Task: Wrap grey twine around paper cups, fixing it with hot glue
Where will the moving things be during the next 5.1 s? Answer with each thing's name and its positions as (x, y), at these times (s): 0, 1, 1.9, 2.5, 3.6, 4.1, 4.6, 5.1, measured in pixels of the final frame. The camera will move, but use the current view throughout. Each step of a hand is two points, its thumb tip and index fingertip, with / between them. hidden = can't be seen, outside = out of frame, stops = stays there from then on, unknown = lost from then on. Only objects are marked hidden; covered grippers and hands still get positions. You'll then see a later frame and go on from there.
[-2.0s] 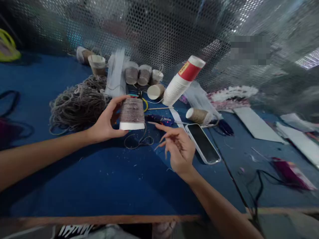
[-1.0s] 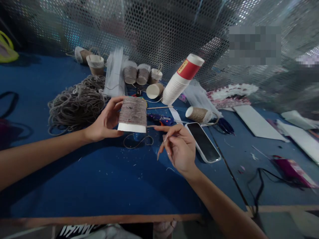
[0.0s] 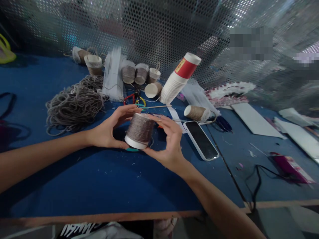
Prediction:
twine-wrapped paper cup: (140, 131) (136, 119) (136, 119) (135, 117) (134, 116) (138, 124) (130, 111) (124, 112)
left hand: (136, 150)/(145, 107) (135, 138)/(135, 105) (134, 138)/(133, 108) (133, 137)/(131, 105) (132, 136)/(131, 104) (134, 143)/(140, 109) (134, 131)/(130, 97) (133, 131)/(127, 97)
right hand: (147, 145)/(164, 121) (174, 137)/(177, 144) (170, 138)/(172, 142) (171, 139)/(173, 138) (168, 145)/(166, 148) (147, 147)/(166, 120) (155, 146)/(158, 138) (161, 122)/(178, 121)

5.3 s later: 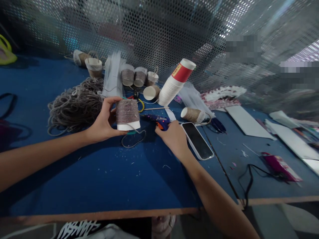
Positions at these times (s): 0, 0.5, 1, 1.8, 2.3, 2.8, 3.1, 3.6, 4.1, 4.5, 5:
twine-wrapped paper cup: (128, 114) (127, 111) (126, 109) (126, 110) (125, 109) (124, 107) (124, 107) (122, 107) (122, 107) (127, 112) (128, 114)
blue hot glue gun: (160, 120) (171, 114) (169, 118) (168, 118) (171, 117) (173, 115) (174, 115) (173, 114) (167, 115) (161, 120) (160, 120)
left hand: (135, 134)/(128, 101) (133, 134)/(126, 97) (133, 132)/(123, 95) (134, 131)/(125, 95) (133, 132)/(122, 96) (133, 131)/(121, 94) (134, 131)/(121, 94) (133, 131)/(119, 93) (132, 130)/(118, 93) (132, 136)/(126, 98) (133, 138)/(129, 100)
right hand: (161, 125)/(173, 125) (165, 124)/(175, 123) (165, 128)/(172, 127) (166, 128)/(172, 127) (168, 127)/(173, 125) (169, 125)/(175, 123) (171, 125)/(176, 124) (171, 124)/(177, 125) (167, 125)/(173, 126) (171, 121)/(179, 120) (153, 148)/(154, 144)

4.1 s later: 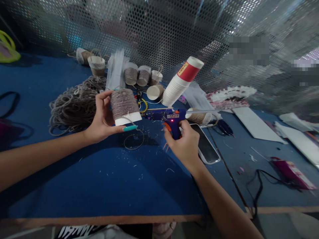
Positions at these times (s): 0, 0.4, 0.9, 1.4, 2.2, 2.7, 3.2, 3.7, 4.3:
twine-wrapped paper cup: (125, 107) (130, 112) (131, 114) (131, 115) (131, 115) (139, 131) (140, 127) (137, 121) (137, 118)
blue hot glue gun: (170, 116) (164, 122) stops
left hand: (134, 131)/(121, 93) (134, 138)/(129, 98) (135, 140)/(132, 100) (134, 139)/(132, 100) (134, 138)/(131, 102) (137, 150)/(143, 112) (140, 145)/(145, 108) (140, 138)/(141, 105) (139, 137)/(138, 103)
right hand: (171, 126)/(177, 127) (175, 123)/(184, 121) (156, 151)/(157, 146) (182, 126)/(180, 129) (180, 124)/(175, 134) (148, 153)/(166, 122) (152, 146)/(169, 122) (156, 152)/(163, 150) (180, 135)/(184, 133)

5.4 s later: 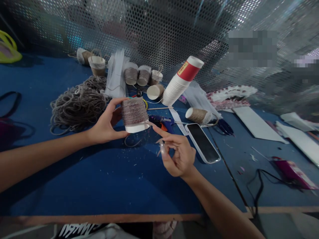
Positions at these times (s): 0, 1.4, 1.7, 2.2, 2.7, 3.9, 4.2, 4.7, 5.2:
twine-wrapped paper cup: (135, 115) (133, 113) (134, 118) (135, 125) (139, 126) (131, 113) stops
blue hot glue gun: (164, 121) (179, 114) (171, 117) (169, 118) (172, 118) (178, 122) (176, 123) (172, 125) (172, 125)
left hand: (138, 133)/(136, 100) (134, 128)/(129, 93) (132, 123)/(139, 102) (141, 148)/(148, 105) (140, 142)/(145, 107) (137, 137)/(133, 98) stops
right hand: (165, 148)/(165, 141) (172, 123)/(185, 125) (167, 123)/(173, 123) (165, 130)/(164, 127) (168, 130)/(166, 125) (170, 130)/(188, 128) (169, 131)/(186, 128) (166, 134)/(180, 123) (166, 133)/(180, 126)

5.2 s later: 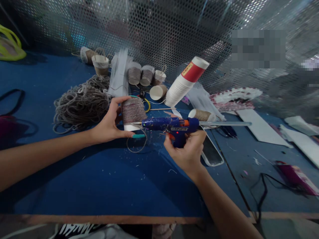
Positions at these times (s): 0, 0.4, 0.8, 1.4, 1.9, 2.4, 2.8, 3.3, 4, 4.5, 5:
twine-wrapped paper cup: (134, 114) (134, 113) (133, 112) (131, 111) (130, 110) (128, 108) (126, 107) (132, 112) (134, 116) (136, 116) (137, 117)
blue hot glue gun: (175, 126) (177, 125) (181, 124) (184, 123) (185, 122) (184, 121) (181, 122) (167, 123) stops
left hand: (141, 136)/(137, 100) (141, 136)/(136, 99) (139, 135)/(133, 97) (137, 133)/(133, 95) (134, 132)/(130, 94) (130, 132)/(126, 91) (129, 130)/(125, 90) (140, 132)/(135, 93) (140, 134)/(141, 98) (141, 135)/(141, 100) (140, 136)/(139, 102)
right hand: (169, 134)/(184, 128) (171, 133)/(187, 129) (175, 132)/(193, 132) (177, 131)/(195, 131) (179, 130)/(196, 130) (179, 130)/(197, 129) (178, 131)/(194, 130) (170, 126)/(189, 123) (158, 146)/(158, 145) (179, 130)/(178, 137) (184, 128)/(177, 142)

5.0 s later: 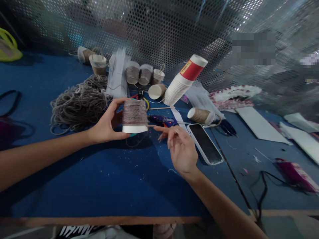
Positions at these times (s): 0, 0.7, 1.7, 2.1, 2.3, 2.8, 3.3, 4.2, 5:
twine-wrapped paper cup: (135, 116) (136, 117) (136, 117) (143, 136) (146, 135) (144, 126) (142, 121) stops
left hand: (138, 136)/(137, 102) (137, 138)/(138, 104) (136, 138)/(137, 103) (137, 155)/(153, 116) (139, 151)/(150, 106) (140, 140)/(145, 103) (139, 136)/(141, 101) stops
right hand: (183, 127)/(176, 142) (177, 132)/(173, 143) (186, 127)/(184, 131) (147, 160)/(165, 117) (149, 153)/(168, 118) (153, 161)/(163, 149) (166, 151)/(164, 150) (179, 139)/(173, 144) (191, 133)/(183, 143)

